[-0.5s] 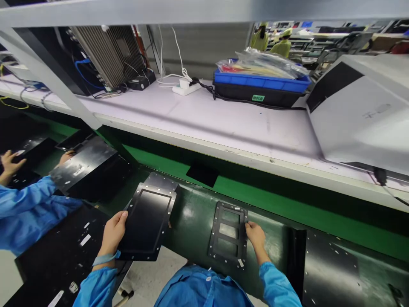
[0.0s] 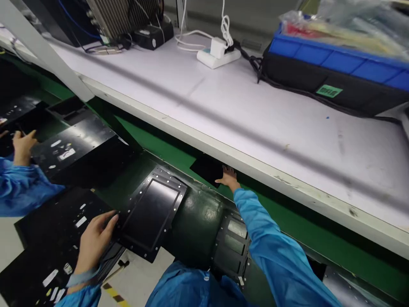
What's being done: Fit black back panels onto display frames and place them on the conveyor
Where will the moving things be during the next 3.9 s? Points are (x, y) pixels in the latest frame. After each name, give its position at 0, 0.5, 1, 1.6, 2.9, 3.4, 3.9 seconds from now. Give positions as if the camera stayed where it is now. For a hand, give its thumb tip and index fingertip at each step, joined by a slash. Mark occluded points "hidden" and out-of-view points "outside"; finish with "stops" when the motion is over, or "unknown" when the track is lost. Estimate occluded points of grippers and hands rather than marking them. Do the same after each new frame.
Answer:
glossy black back panel: (208, 168) (209, 169) (219, 284) (237, 284) (231, 257) (231, 254) (231, 252)
left hand: (116, 218)/(115, 215) (165, 274)/(166, 268) (208, 280)/(207, 251) (235, 291)/(234, 276) (228, 259)/(227, 259) (217, 268)/(210, 268) (215, 268)/(206, 271)
right hand: (216, 182)/(221, 170) (214, 172)/(218, 171) outside (259, 304)/(246, 292) (239, 273)/(238, 282) (240, 274)/(238, 276) (239, 280)/(244, 281)

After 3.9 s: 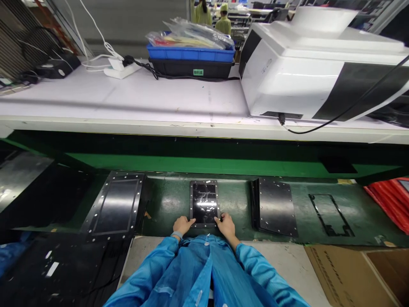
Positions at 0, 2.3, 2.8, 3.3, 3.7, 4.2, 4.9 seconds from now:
black recessed fixture cover: (117, 205) (117, 205) (117, 205) (121, 201) (119, 202) (161, 200) (202, 210)
glossy black back panel: (205, 203) (202, 193) (202, 192) (201, 202) (202, 203) (202, 203) hidden
left hand: (197, 220)/(190, 225) (196, 193)/(192, 188) (196, 189)/(193, 184) (138, 209)/(125, 200) (119, 218)/(122, 204) (141, 212)/(142, 207) (188, 210)/(189, 212)

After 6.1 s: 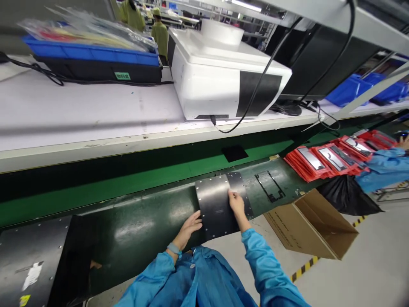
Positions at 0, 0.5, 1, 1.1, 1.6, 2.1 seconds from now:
black slotted fixture base with stickers: (32, 264) (32, 264) (31, 265) (46, 253) (78, 248) (158, 214)
left hand: (201, 226)/(201, 213) (149, 242)/(150, 241) outside (3, 278)/outside (51, 273)/(45, 269) unknown

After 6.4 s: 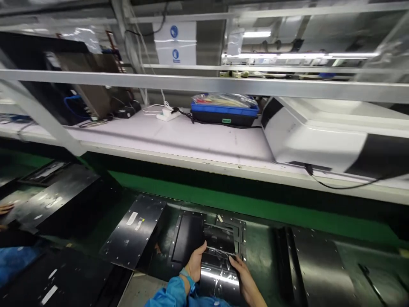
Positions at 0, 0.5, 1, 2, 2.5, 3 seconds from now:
glossy black back panel: (219, 264) (221, 278) (223, 267) (228, 248) stops
right hand: (231, 258)/(228, 259) (232, 265)/(232, 276) (227, 261)/(230, 264) (233, 245)/(238, 244) (234, 245)/(243, 246) (237, 248)/(243, 247)

